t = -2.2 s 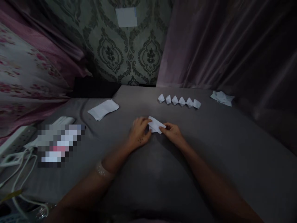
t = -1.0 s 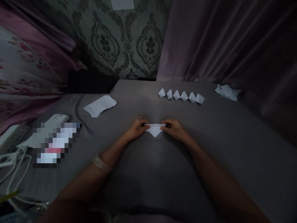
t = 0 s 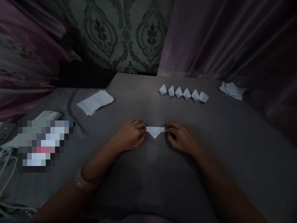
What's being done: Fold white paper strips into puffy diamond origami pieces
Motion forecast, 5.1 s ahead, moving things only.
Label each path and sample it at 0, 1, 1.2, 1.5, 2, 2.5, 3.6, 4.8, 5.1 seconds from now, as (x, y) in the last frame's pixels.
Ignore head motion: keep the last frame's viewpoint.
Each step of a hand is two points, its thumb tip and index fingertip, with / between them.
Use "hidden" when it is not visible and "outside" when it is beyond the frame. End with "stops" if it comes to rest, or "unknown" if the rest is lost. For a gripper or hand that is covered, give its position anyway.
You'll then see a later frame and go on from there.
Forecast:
white folded origami paper: (155, 131) (155, 129) (164, 122) (194, 100) (180, 101) (180, 101) (157, 104) stops
left hand: (146, 135)/(148, 134) (151, 128)/(151, 128) (156, 122)/(157, 116) (183, 107)/(183, 109) (178, 105)/(178, 105) (177, 110)/(175, 112) (156, 97)/(155, 99) (157, 96)/(156, 99) (157, 96)/(157, 100)
right hand: (168, 133)/(163, 133) (162, 128)/(161, 128) (170, 119)/(171, 115) (190, 100)/(192, 84) (186, 92)/(177, 92) (186, 89)/(183, 98) (161, 103)/(156, 102) (161, 103)/(155, 94) (161, 103)/(155, 94)

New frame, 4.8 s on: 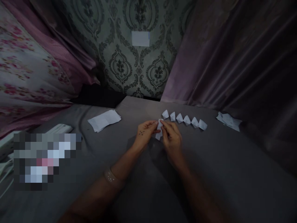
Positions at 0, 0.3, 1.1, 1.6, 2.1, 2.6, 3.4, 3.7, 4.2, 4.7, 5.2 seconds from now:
white folded origami paper: (159, 129) (159, 130) (161, 133) (162, 132) (160, 133) (159, 134) (159, 137) (157, 137) (157, 136) (157, 138) (162, 138)
right hand: (164, 128)/(159, 120) (164, 128)/(159, 120) (165, 126)/(162, 124) (166, 126)/(161, 125) (165, 127)/(160, 128) (162, 126)/(164, 129) (161, 128)/(161, 123) (161, 128)/(160, 123) (165, 131)/(157, 122) (166, 134)/(158, 123) (165, 126)/(163, 129)

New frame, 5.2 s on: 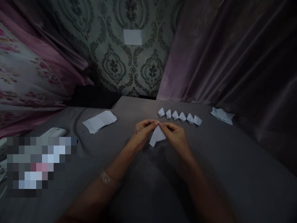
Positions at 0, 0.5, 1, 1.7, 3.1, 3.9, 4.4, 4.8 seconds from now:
white folded origami paper: (157, 135) (157, 138) (156, 138) (165, 138) (161, 125) (157, 124) stops
left hand: (159, 123)/(158, 123) (159, 124)/(156, 127) (159, 124)/(157, 127) (157, 127)/(163, 122) (157, 120)/(157, 118) (156, 118)/(156, 118) (157, 119)/(157, 117) (157, 119)/(157, 116)
right hand: (159, 123)/(158, 126) (156, 127)/(156, 129) (156, 127)/(157, 129) (162, 129)/(163, 131) (158, 126)/(161, 121) (161, 126)/(154, 117) (160, 127)/(155, 115) (163, 122)/(161, 116)

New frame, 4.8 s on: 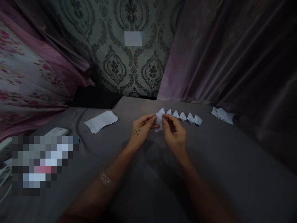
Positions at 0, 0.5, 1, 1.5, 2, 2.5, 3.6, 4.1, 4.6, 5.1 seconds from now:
white folded origami paper: (159, 122) (162, 122) (165, 128) (163, 125) (160, 124) (161, 122) (159, 126) (159, 127) (161, 126) (160, 132)
left hand: (158, 118)/(157, 115) (160, 120)/(160, 117) (164, 123)/(164, 120) (162, 121)/(163, 119) (159, 119)/(159, 117) (160, 119)/(160, 117) (161, 121)/(161, 117) (161, 121)/(162, 117) (162, 123)/(164, 118) (164, 123)/(166, 124)
right hand: (164, 121)/(161, 115) (165, 120)/(163, 121) (166, 124)/(164, 125) (167, 123)/(168, 124) (165, 123)/(165, 121) (165, 124)/(163, 124) (164, 125)/(158, 117) (164, 123)/(158, 118) (165, 123)/(161, 120) (164, 124)/(161, 126)

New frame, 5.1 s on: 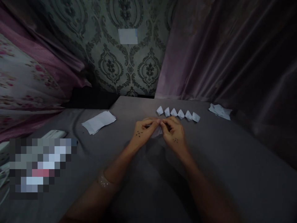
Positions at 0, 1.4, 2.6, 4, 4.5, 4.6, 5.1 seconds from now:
white folded origami paper: (158, 130) (157, 131) (154, 133) (157, 138) (160, 146) (161, 149) (160, 150)
left hand: (161, 122)/(163, 122) (158, 120)/(157, 120) (158, 120)/(157, 121) (160, 124)/(157, 127) (164, 135)/(160, 138) (166, 136)/(161, 139) (167, 137)/(159, 142)
right hand: (162, 122)/(158, 125) (159, 121)/(160, 118) (161, 128)/(153, 118) (156, 126)/(157, 130) (159, 137)/(161, 140) (160, 138)/(162, 142) (161, 142)/(162, 144)

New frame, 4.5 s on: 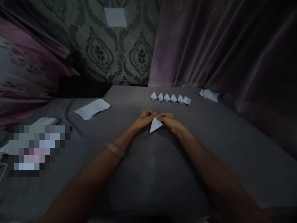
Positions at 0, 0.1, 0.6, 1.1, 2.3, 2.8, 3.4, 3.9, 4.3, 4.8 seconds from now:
white folded origami paper: (155, 125) (156, 128) (155, 128) (157, 123) (152, 115) (153, 116) (153, 118) (155, 117) (158, 120) (156, 119)
left hand: (159, 115)/(155, 118) (160, 116)/(155, 119) (161, 115)/(154, 121) (154, 112)/(154, 119) (152, 118)/(151, 120) (152, 119)/(152, 116) (151, 118)/(153, 111) (150, 117)/(156, 115) (156, 119)/(160, 118) (160, 118)/(156, 116)
right hand: (153, 117)/(155, 120) (154, 118)/(156, 122) (155, 119)/(157, 123) (158, 118)/(159, 119) (154, 119)/(156, 111) (157, 122)/(155, 125) (158, 121)/(157, 125) (163, 115)/(157, 114) (165, 107)/(159, 113) (169, 102)/(160, 111)

